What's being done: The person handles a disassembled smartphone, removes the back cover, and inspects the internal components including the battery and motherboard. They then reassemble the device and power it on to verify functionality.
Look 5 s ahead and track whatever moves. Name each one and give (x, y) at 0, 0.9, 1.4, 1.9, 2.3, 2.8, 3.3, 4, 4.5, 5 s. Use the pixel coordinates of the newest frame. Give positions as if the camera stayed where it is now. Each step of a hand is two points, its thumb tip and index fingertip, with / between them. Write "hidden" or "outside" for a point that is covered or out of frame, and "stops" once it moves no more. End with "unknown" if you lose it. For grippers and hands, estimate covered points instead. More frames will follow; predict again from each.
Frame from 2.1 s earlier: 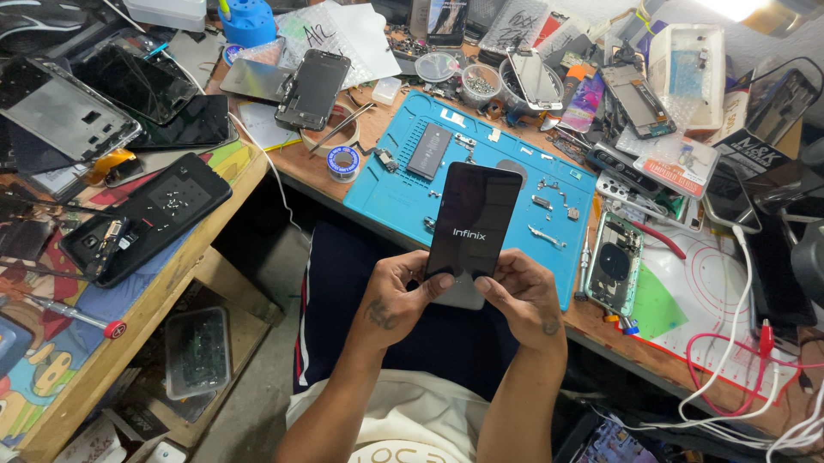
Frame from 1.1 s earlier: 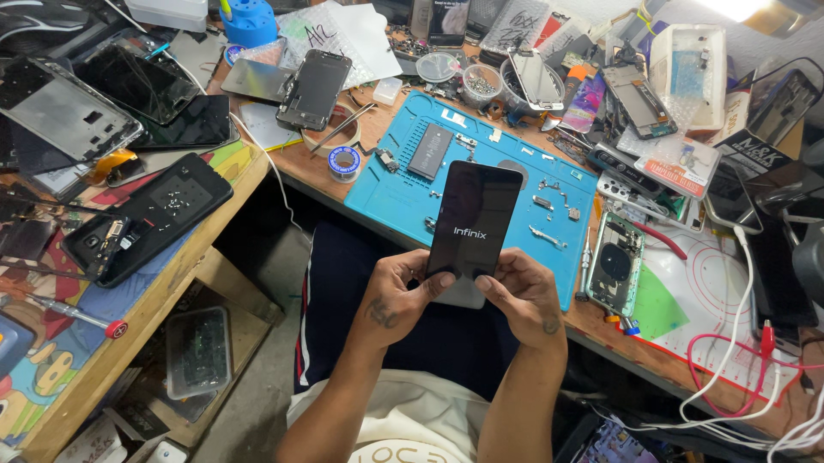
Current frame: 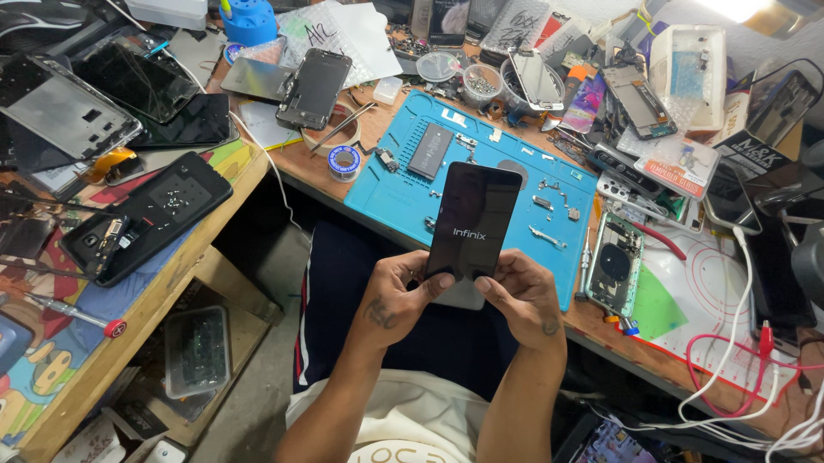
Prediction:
black Infinix smartphone: (471, 233) (476, 230) (458, 237) (457, 239) (456, 239) (471, 228) (479, 224) (480, 224) (477, 224) (473, 222)
left hand: (456, 277)/(456, 272) (454, 274)/(454, 264) (440, 256)/(437, 250) (435, 253)/(429, 250) (433, 253)/(429, 253) stops

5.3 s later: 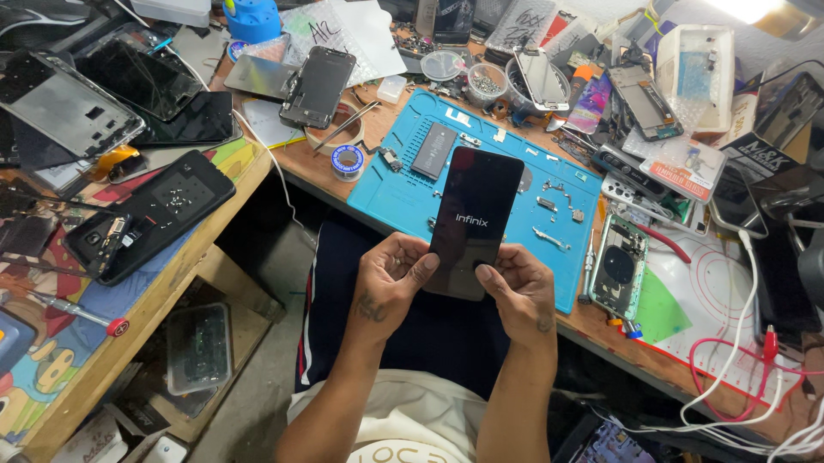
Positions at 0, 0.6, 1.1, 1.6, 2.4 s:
black Infinix smartphone: (472, 223) (471, 223) (472, 203) (470, 181) (471, 177)
left hand: (439, 256)/(435, 255) (447, 250)/(451, 238) (448, 231)/(450, 220) (447, 214)/(449, 204) (442, 206)/(449, 199)
right hand: (482, 268)/(482, 253) (487, 266)/(485, 253) (484, 247)/(482, 236) (484, 216)/(488, 186) (477, 196)/(491, 158)

